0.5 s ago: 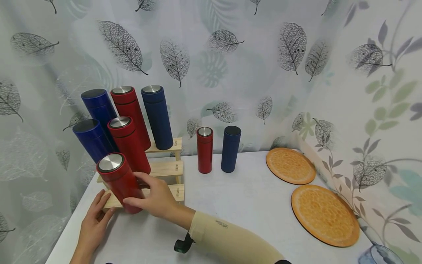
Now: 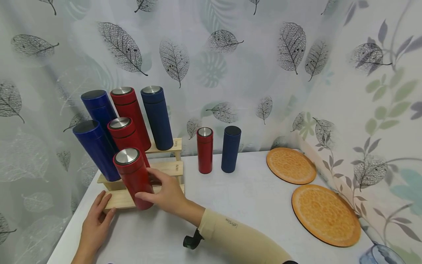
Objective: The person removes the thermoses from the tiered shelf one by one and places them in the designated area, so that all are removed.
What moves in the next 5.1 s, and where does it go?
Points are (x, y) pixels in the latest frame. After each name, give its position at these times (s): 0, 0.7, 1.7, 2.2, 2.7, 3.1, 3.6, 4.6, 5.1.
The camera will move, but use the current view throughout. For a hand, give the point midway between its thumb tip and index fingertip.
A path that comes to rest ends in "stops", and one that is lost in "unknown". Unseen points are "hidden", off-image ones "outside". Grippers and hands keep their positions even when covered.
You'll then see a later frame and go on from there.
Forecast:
red thermos with steel cap: (135, 179) (161, 167) (183, 163) (192, 162) (203, 157) (211, 154) (222, 153) (243, 147) (250, 147)
right hand: (140, 181) (164, 171) (187, 167) (196, 164) (206, 162) (214, 158) (225, 156) (246, 151) (252, 150)

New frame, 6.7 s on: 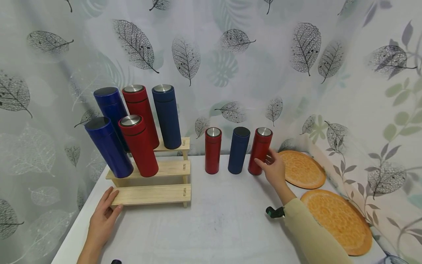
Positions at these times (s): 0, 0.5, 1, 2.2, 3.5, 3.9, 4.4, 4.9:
right hand: (262, 151) (263, 151) (263, 152) (266, 155) (227, 153) (217, 154) (205, 151) (192, 149)

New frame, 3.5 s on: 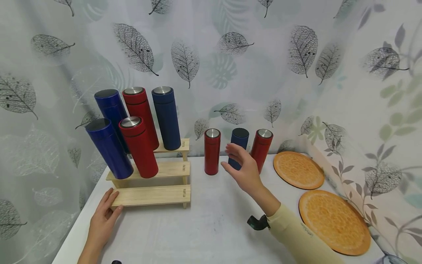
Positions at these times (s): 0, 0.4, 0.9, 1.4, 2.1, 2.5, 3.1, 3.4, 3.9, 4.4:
right hand: (226, 154) (216, 155) (204, 152) (191, 150) (173, 152) (160, 153) (149, 151) (147, 150) stops

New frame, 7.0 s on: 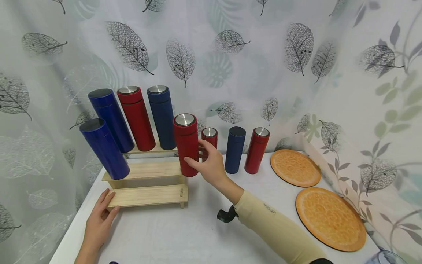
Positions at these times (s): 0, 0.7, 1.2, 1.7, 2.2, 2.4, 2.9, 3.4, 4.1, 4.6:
red thermos with steel cap: (187, 145) (201, 150) (207, 159) (209, 165) (210, 168) (210, 168) (211, 169) (211, 169) (211, 173) (211, 173)
right hand: (191, 149) (206, 155) (210, 162) (212, 167) (214, 169) (214, 170) (214, 171) (214, 172) (221, 176) (208, 179)

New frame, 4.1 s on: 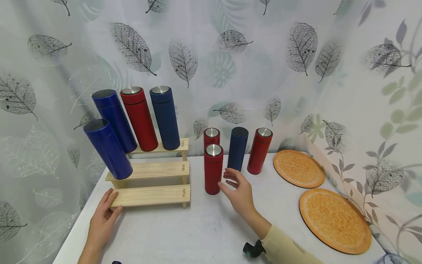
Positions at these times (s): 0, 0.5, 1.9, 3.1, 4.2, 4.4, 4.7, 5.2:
navy thermos with steel cap: (166, 117) (166, 117) (166, 117) (165, 118) (164, 124) (165, 128) (167, 136) (183, 148)
right hand: (223, 176) (210, 179) (179, 116) (167, 111) (165, 116) (166, 121) (169, 130) (185, 142)

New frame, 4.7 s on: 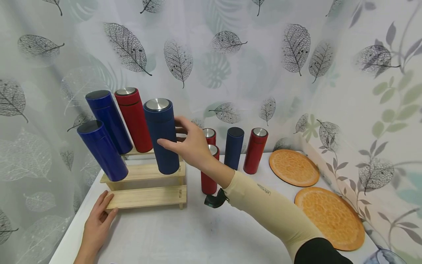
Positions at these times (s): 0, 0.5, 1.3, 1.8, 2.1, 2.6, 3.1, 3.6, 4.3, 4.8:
navy thermos with steel cap: (163, 136) (179, 148) (204, 160) (217, 163) (223, 161) (240, 153) (242, 153) (239, 157) (238, 166) (237, 168)
right hand: (164, 130) (181, 143) (207, 155) (221, 157) (227, 156) (243, 152) (246, 149) (243, 152) (241, 160) (241, 163)

